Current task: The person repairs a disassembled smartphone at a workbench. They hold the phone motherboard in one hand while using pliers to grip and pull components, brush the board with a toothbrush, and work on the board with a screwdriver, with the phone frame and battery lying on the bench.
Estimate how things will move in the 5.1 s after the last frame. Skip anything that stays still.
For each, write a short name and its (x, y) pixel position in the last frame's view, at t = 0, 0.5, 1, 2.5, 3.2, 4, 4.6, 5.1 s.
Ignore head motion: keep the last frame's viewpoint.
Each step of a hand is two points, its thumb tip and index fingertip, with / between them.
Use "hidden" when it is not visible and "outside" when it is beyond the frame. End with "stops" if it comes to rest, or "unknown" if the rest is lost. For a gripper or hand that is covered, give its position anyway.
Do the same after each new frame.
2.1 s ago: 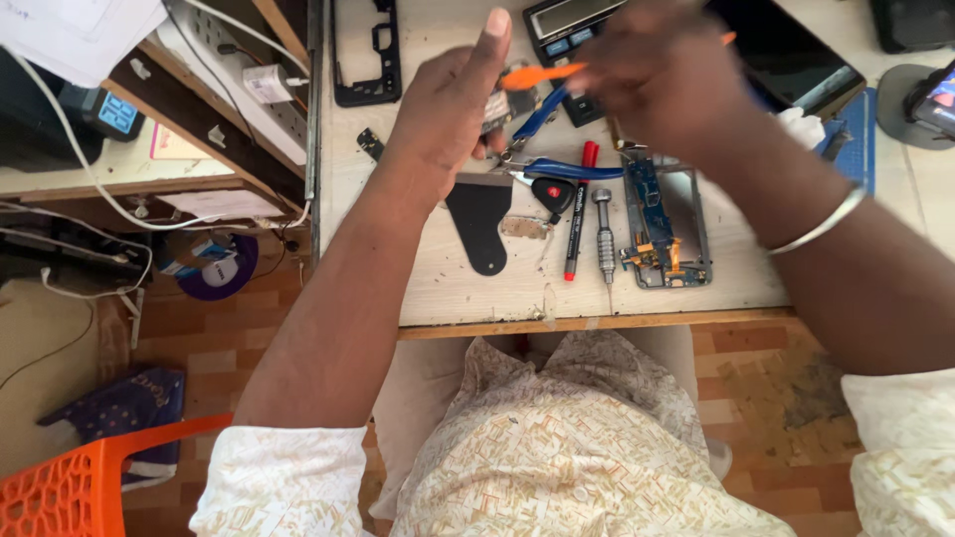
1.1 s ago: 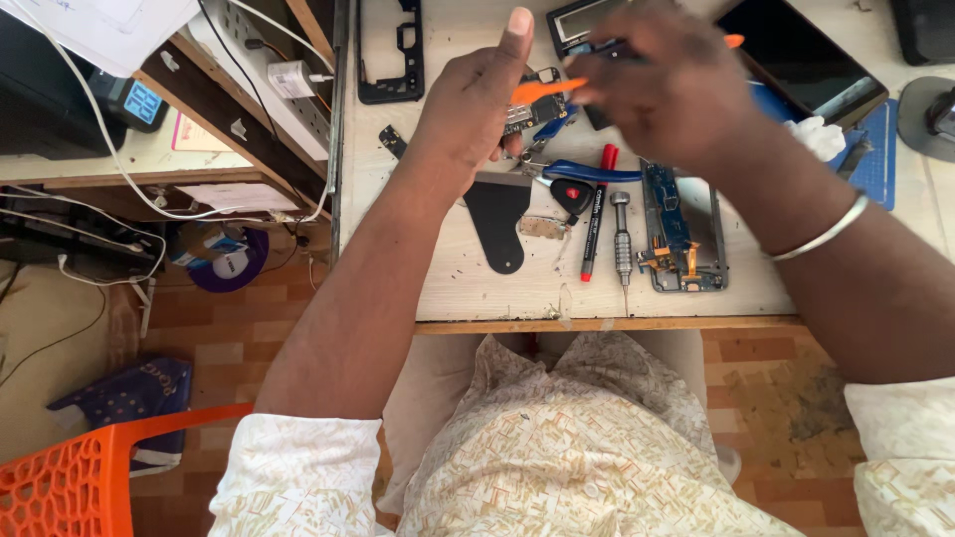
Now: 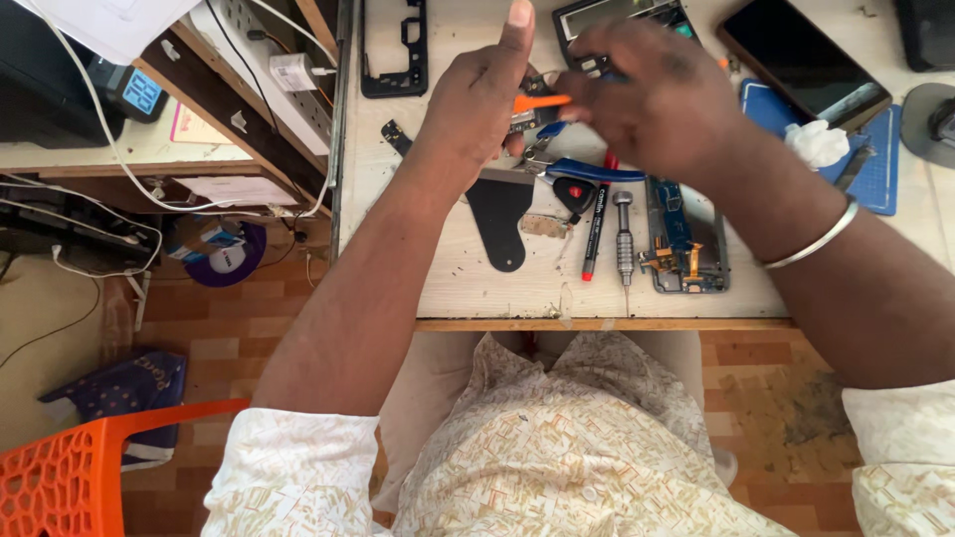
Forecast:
orange and blue toothbrush: (564, 100) (579, 72) (582, 92) (578, 101) stops
black phone motherboard: (534, 104) (532, 98) (543, 117) (540, 123) stops
left hand: (518, 3)/(528, 100) (547, 55)/(531, 86) (557, 70)/(532, 94) (550, 86)/(528, 110) (552, 85)/(532, 111) (550, 85)/(531, 111) (552, 88)/(530, 111) (546, 77)/(526, 103)
right hand: (583, 113)/(570, 90) (593, 121)/(607, 30) (918, 152)/(942, 115) (896, 132)/(889, 140) (913, 143)/(916, 142) (901, 140)/(906, 141) (871, 168)/(902, 160) (690, 209)/(723, 151)

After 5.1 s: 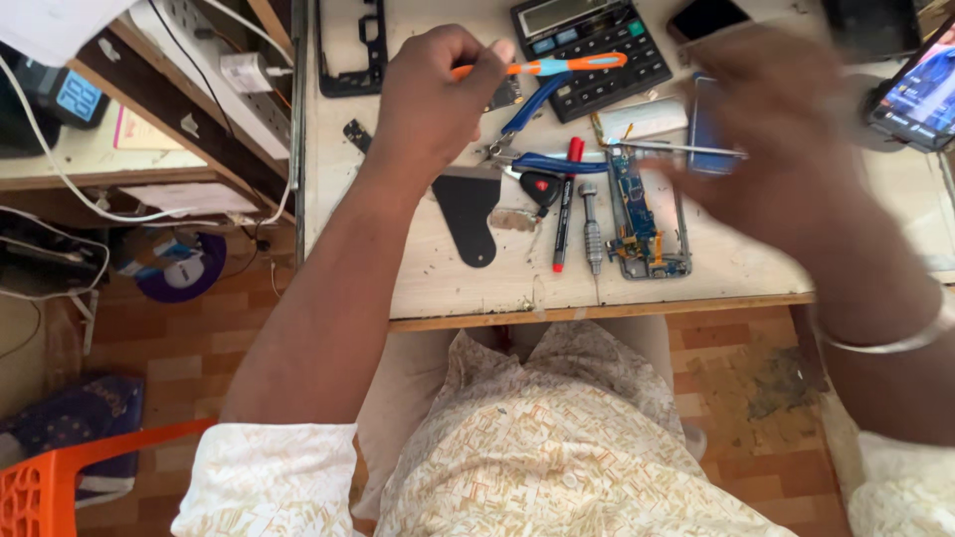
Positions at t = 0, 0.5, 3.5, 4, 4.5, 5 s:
orange and blue toothbrush: (546, 67) (547, 68) (575, 132) (579, 95) (545, 106) (578, 98)
black phone motherboard: (504, 94) (504, 92) (500, 98) (499, 103) (508, 119) (515, 126)
left hand: (513, 44)/(493, 76) (511, 46)/(499, 86) (509, 67)/(494, 95) (503, 41)/(493, 104) (471, 21)/(522, 107) (470, 26)/(533, 111)
right hand: (667, 179)/(698, 115) (564, 92)/(580, 55) unknown

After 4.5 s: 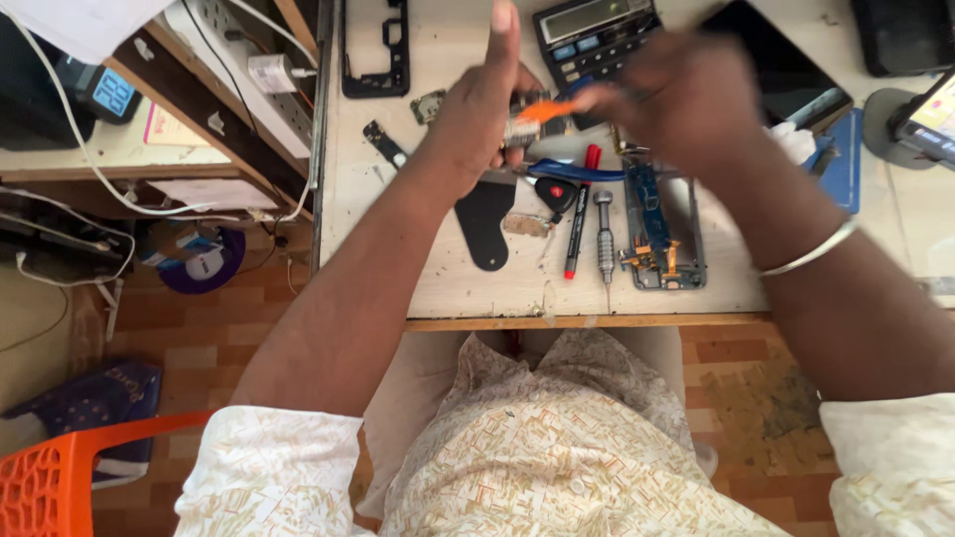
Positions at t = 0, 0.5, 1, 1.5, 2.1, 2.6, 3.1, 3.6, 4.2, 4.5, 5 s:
orange and blue toothbrush: (567, 107) (601, 100) (607, 90) (601, 93) (579, 108) (556, 114) (573, 100) (571, 94) (564, 102) (574, 89) (561, 92)
black phone motherboard: (528, 119) (535, 126) (524, 108) (517, 103) (520, 127) (521, 132) (516, 121) (497, 113) (508, 126) stops
left hand: (493, 14)/(543, 108) (492, 19)/(554, 112) (487, 9)/(535, 112) (481, 11)/(526, 107) (498, 22)/(526, 107) (509, 37)/(523, 117) (496, 38)/(502, 116) (477, 36)/(497, 101) (486, 41)/(500, 119) (487, 39)/(492, 117) (491, 39)/(502, 112)
right hand: (584, 108)/(643, 98) (581, 118)/(634, 102) (585, 112)/(635, 98) (577, 119)/(633, 98) (554, 137)/(602, 112) (553, 131)/(601, 112) (556, 116)/(604, 103) (554, 115)/(606, 104) (555, 115)/(602, 105) (565, 103)/(609, 97) (564, 102)/(614, 102)

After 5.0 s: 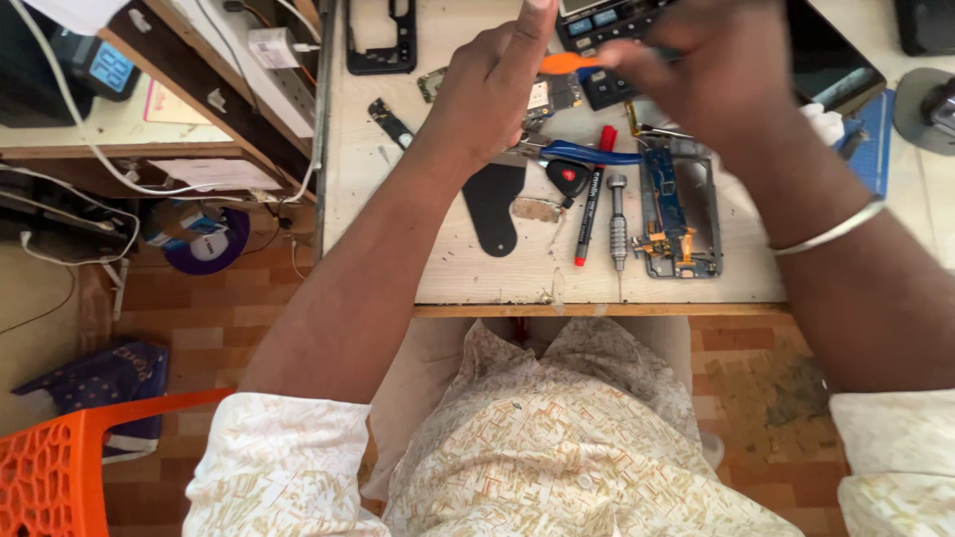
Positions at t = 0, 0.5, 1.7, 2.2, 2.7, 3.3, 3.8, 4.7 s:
orange and blue toothbrush: (604, 60) (588, 72) (638, 28) (648, 34) (613, 54) (603, 62) (584, 73) (603, 59)
black phone motherboard: (548, 94) (546, 98) (564, 15) (554, 29) (556, 49) (561, 74) (551, 81) (529, 61)
left hand: outside/(536, 82) outside/(536, 81) (535, 29)/(541, 30) (538, 49)/(541, 18) (543, 73)/(565, 25) (556, 107)/(587, 48) (545, 103)/(572, 50) (530, 99)/(555, 34)
right hand: (608, 71)/(665, 72) (585, 82)/(650, 80) (648, 40)/(689, 62) (663, 39)/(699, 58) (642, 45)/(685, 54) (615, 57)/(659, 63) (608, 73)/(651, 65) (617, 68)/(661, 62)

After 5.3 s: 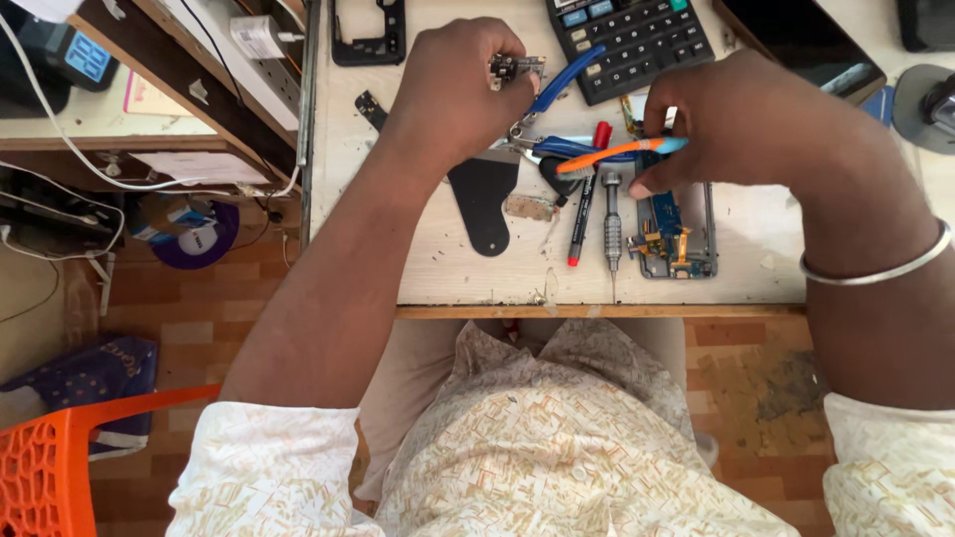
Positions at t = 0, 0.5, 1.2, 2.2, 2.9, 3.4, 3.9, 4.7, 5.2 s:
orange and blue toothbrush: (645, 145) (674, 94) (658, 50) (680, 42) (645, 30) (697, 34) (629, 67) hidden hidden
black phone motherboard: (515, 69) (517, 80) hidden hidden hidden (494, 111) stops
blue phone circuit board: (662, 209) (698, 196) (606, 130) (575, 99) (547, 47) (496, 46) (468, 51) (532, 67) (550, 117)
blue-handled pliers: (552, 119) (552, 119) (552, 119) (552, 119) (552, 119) (552, 119) (554, 149) (623, 111) (613, 83)
silver phone battery: (660, 126) (656, 138) hidden (568, 135) (568, 127) (548, 122) (519, 119) (560, 118) hidden
left hand: (534, 78)/(519, 52) (542, 80)/(520, 62) (574, 88)/(576, 60) (562, 76)/(561, 79) (520, 64)/(548, 21) (490, 40)/(504, 33) (464, 8)/(477, 5) (508, 73)/(523, 34) (556, 66)/(553, 92)
right hand: (645, 196)/(659, 131) (667, 168)/(659, 127) (602, 84)/(605, 65) (628, 53)/(637, 57) (626, 60)/(650, 56) (679, 53)/(689, 33) (590, 191)/(592, 145) (723, 59)/(709, 65) (698, 55)/(695, 67)

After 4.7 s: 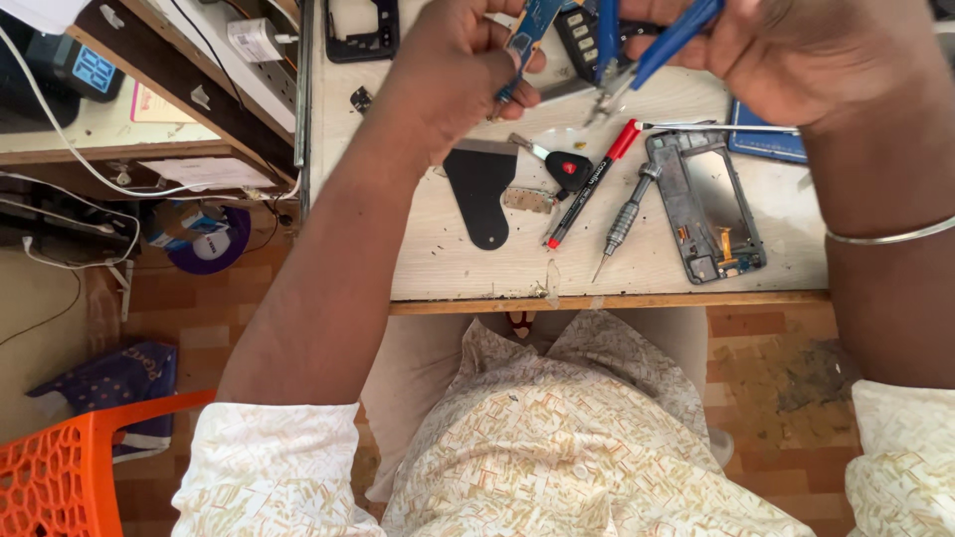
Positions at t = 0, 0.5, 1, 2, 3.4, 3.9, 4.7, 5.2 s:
blue phone circuit board: (530, 33) (549, 84) (535, 105) (512, 11) (494, 23) (496, 25) outside outside
blue-handled pliers: (634, 57) (621, 16) (617, 54) (580, 27) (562, 30) (633, 8) (561, 47) (560, 42)
silver phone battery: (564, 92) hidden hidden (547, 91) (528, 88) (531, 77) hidden hidden
left hand: (509, 52)/(524, 10) (560, 39)/(557, 69) (559, 78)/(561, 82) (500, 44)/outside (497, 22)/outside (499, 8)/(492, 21) outside outside
right hand: (747, 17)/(730, 25) (717, 13)/(714, 28) (674, 53)/(671, 35) (623, 94)/outside (591, 85)/(607, 10) (650, 51)/(676, 1) (580, 115)/(587, 24) (580, 109)/(587, 23)

